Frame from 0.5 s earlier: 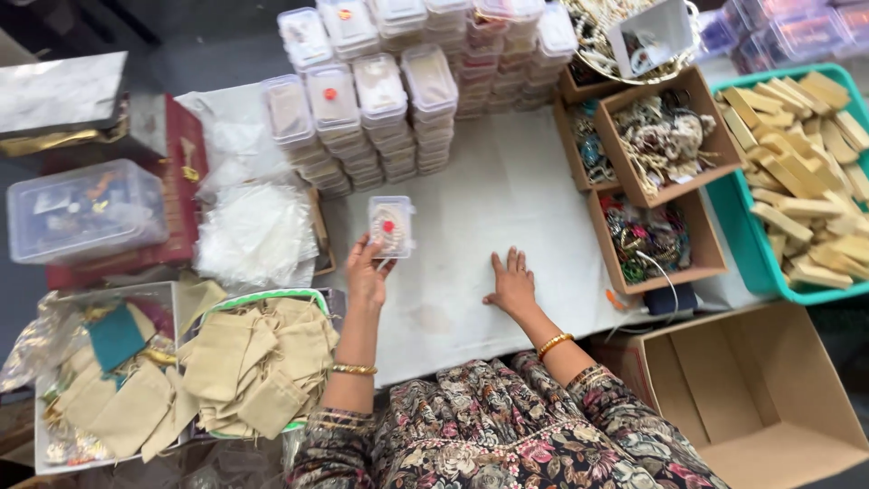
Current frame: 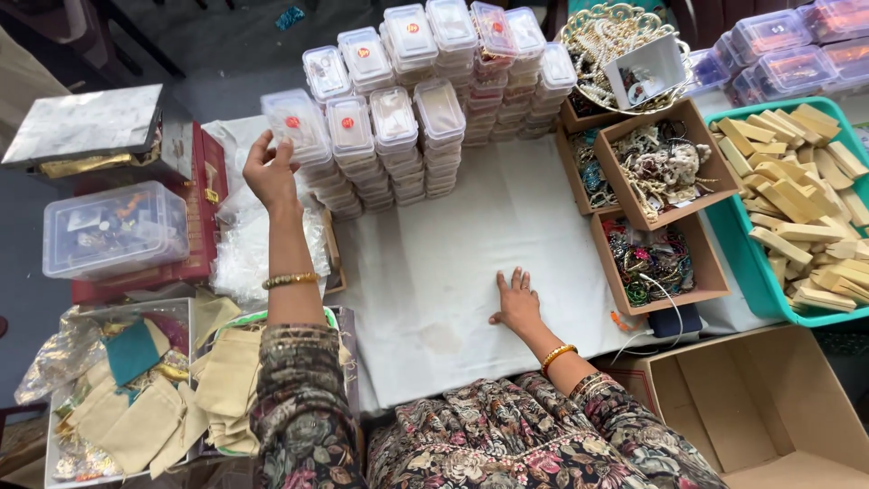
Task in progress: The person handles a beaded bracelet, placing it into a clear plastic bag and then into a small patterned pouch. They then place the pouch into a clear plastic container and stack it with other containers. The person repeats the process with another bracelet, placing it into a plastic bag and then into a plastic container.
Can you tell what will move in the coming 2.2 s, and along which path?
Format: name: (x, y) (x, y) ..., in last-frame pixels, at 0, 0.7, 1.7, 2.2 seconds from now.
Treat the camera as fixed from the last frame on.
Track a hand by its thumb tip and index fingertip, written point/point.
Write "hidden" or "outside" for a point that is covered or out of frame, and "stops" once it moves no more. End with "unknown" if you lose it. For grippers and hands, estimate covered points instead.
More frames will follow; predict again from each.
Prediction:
left hand: (288, 140)/(272, 129) (287, 150)/(275, 141) (449, 253)/(445, 243) (464, 287)/(456, 277)
right hand: (491, 323)/(501, 270) (491, 325)/(498, 271) (587, 235)/(584, 230) (674, 163)/(678, 154)

